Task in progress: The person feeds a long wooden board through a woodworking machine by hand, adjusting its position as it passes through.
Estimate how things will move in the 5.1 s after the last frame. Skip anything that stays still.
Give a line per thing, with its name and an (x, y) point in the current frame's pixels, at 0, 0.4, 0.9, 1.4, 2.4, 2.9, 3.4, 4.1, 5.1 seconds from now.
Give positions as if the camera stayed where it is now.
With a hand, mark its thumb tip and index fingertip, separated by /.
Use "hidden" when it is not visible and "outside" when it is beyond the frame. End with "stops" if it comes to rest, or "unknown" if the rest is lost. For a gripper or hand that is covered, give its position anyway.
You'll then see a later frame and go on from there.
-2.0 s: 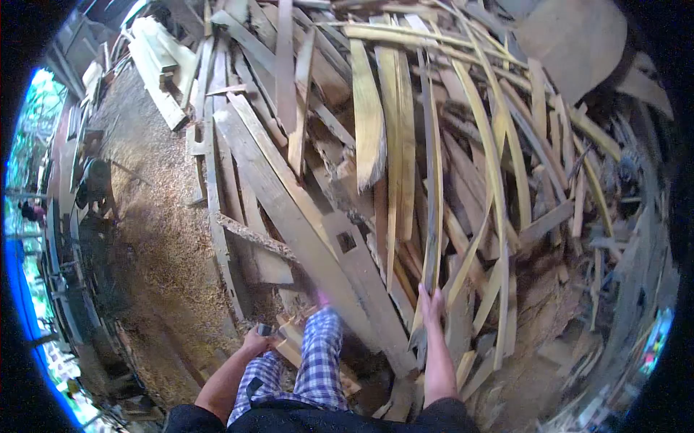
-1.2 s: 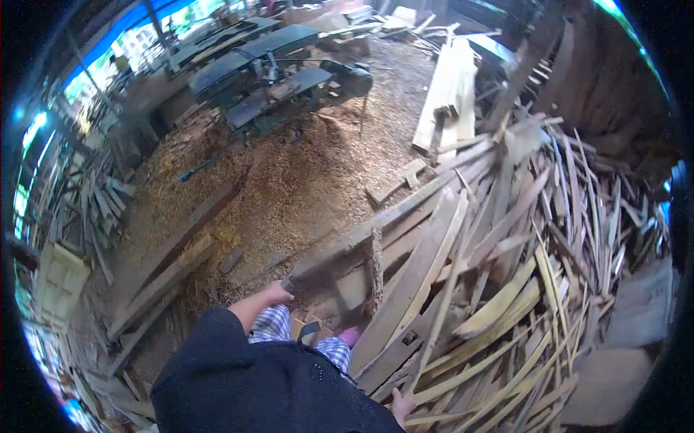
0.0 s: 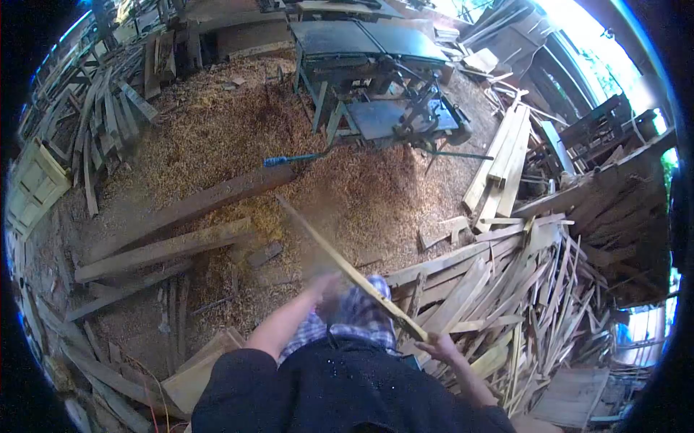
long thin wooden stick: (363, 284) (382, 274) (417, 263) (407, 248) (422, 216) (418, 211) (430, 207) (415, 199) (430, 205)
small dark metal cylinder: hidden (355, 256) (397, 250) (389, 241) (411, 201) (403, 201) (419, 195) (397, 190) (419, 195)
left hand: (341, 273)/(340, 279) (378, 257)/(363, 261) (412, 255)/(404, 258) (397, 239)/(392, 238) (418, 209)/(412, 205) (412, 200)/(407, 200) (426, 202)/(421, 197) (406, 191)/(400, 187) (426, 201)/(420, 198)
right hand: (417, 345)/(429, 346) (421, 341)/(433, 341) (433, 324)/(433, 333) (425, 284)/(420, 292) (430, 249)/(426, 254) (429, 245)/(427, 247) (438, 240)/(436, 244) (430, 229)/(429, 233) (439, 238)/(438, 241)

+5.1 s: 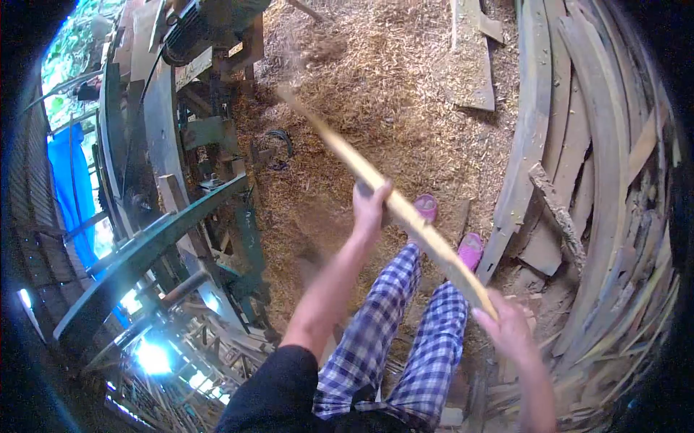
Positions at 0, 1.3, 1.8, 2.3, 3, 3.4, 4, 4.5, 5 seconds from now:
long thin wooden stick: (399, 206) (440, 292) (423, 299) (412, 293) (385, 283) (403, 268) (395, 269) (403, 281) (434, 255)
small dark metal cylinder: (367, 193) (444, 318) (401, 291) (387, 287) (359, 276) (363, 257) (364, 264) (373, 275) (421, 258)
left hand: (388, 184)/(377, 178) (452, 300)/(453, 288) (414, 285)/(416, 280) (387, 265)/(392, 265) (358, 254)/(363, 253) (370, 242)/(372, 241) (377, 251)/(371, 249) (384, 262)/(379, 260) (437, 251)/(421, 246)
right hand: (477, 315)/(485, 297) (529, 409)/(540, 393) (518, 389)/(518, 380) (509, 367)/(507, 359) (481, 340)/(477, 332) (512, 342)/(512, 324) (507, 342)/(506, 325) (500, 332)/(496, 318) (544, 352)/(545, 333)

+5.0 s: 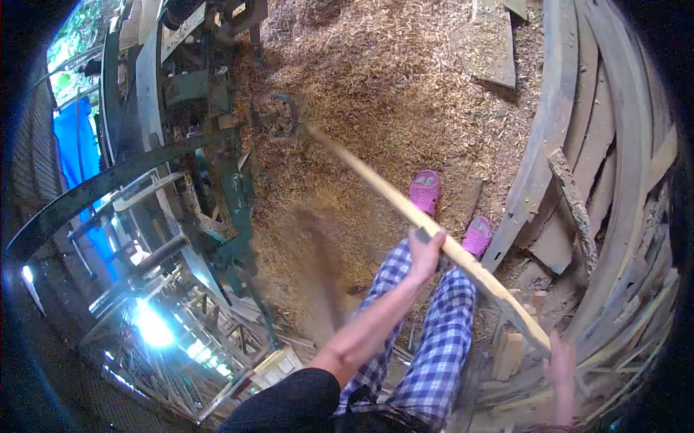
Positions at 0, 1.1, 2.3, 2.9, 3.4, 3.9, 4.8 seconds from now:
long thin wooden stick: (439, 235) (428, 266) (401, 167) (391, 148) (382, 153) (406, 193) (415, 160)
small dark metal cylinder: (424, 237) (397, 253) (357, 162) (343, 150) (337, 151) (366, 190) (383, 151)
left hand: (442, 231)/(425, 224) (413, 245)/(404, 238) (358, 140)/(356, 140) (346, 126)/(347, 128) (335, 127)/(339, 130) (381, 176)/(380, 176) (398, 140)/(388, 136)
right hand: (546, 361)/(551, 339) (524, 357)/(525, 344) (520, 253)/(517, 232) (508, 223)/(503, 209) (492, 219)/(484, 204) (529, 291)/(527, 275) (523, 314)/(530, 290)

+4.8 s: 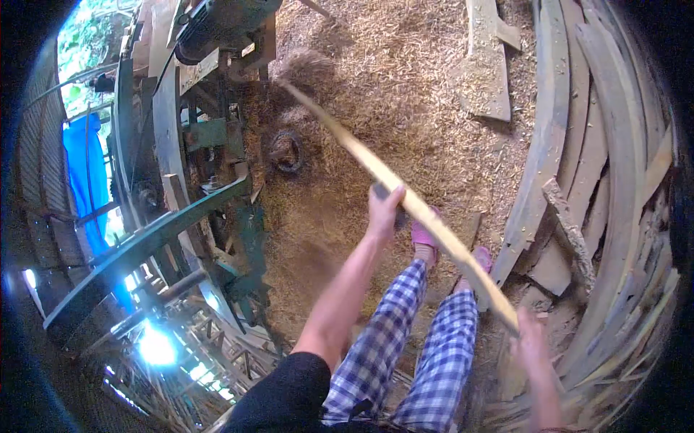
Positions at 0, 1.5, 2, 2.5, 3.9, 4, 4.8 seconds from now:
long thin wooden stick: (414, 206) (401, 288) (403, 344) (379, 377) (230, 352) (226, 352) (233, 332)
small dark metal cylinder: (386, 197) (378, 272) (399, 346) (394, 393) (271, 385) (267, 384) (220, 336)
left hand: (399, 187)/(390, 182) (391, 273)/(377, 259) (406, 351)/(402, 337) (394, 403)/(395, 383) (274, 383)/(274, 385) (269, 381)/(270, 384) (221, 338)/(223, 333)
right hand: (516, 338)/(521, 317) (493, 402)/(502, 390) (526, 430)/(535, 419) outside (246, 389)/(250, 389) (242, 390)/(246, 390) (243, 352)/(251, 354)

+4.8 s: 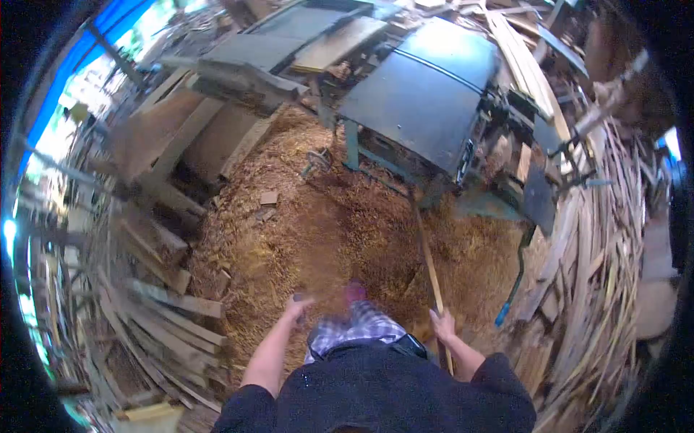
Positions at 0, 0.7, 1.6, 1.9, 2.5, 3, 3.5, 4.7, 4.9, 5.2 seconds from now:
long thin wooden stick: (433, 276) (367, 281) (346, 255) (355, 243) (356, 217) (359, 221) (345, 238) (345, 255) (331, 258) (321, 246)
small dark metal cylinder: (298, 298) (345, 289) (341, 241) (350, 237) (352, 201) (350, 216) (340, 240) (339, 260) (320, 265) (311, 260)
left hand: (313, 300)/(304, 295) (364, 284)/(359, 291) (353, 239)/(351, 239) (354, 244)/(358, 238) (361, 205)/(360, 204) (363, 215)/(364, 210) (345, 246)/(347, 238) (341, 268)/(347, 262) (322, 274)/(324, 268) (313, 271)/(315, 265)
right hand: (430, 312)/(438, 317) (339, 328)/(349, 332) (312, 306)/(321, 307) (316, 299)/(315, 299) (327, 264)/(330, 263) (327, 268)/(326, 270) (300, 301)/(307, 302) (293, 307)/(292, 305) (279, 312)/(279, 313) (274, 318)/(277, 319)

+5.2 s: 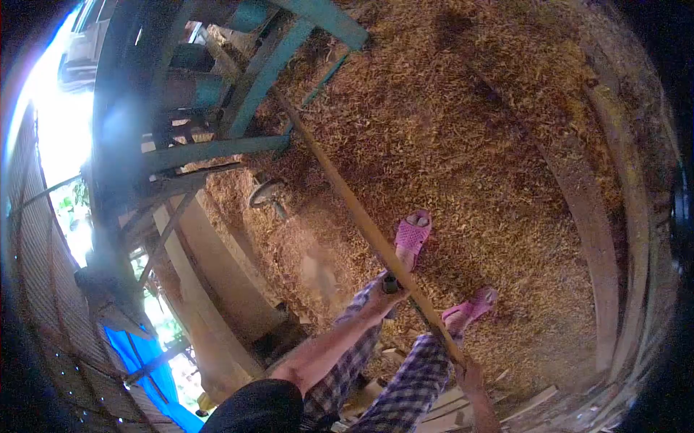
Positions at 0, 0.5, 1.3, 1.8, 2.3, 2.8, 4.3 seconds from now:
long thin wooden stick: (380, 244) (343, 162) (343, 141) (371, 184) (436, 283) (437, 320) outside
small dark metal cylinder: (390, 285) (319, 169) (321, 135) (367, 216) (461, 340) (457, 407) (381, 357)
left hand: (410, 290)/(404, 278) (331, 157)/(329, 154) (338, 140)/(325, 130) (377, 199)/(374, 189) (474, 348)/(458, 332) (475, 419)/(474, 390) (390, 370)/(418, 344)
right hand: (460, 365)/(464, 358) (411, 258)/(416, 248) (410, 237)/(421, 237) (451, 291)/(456, 277) (509, 406)/(519, 395) (501, 421)/(516, 408) outside

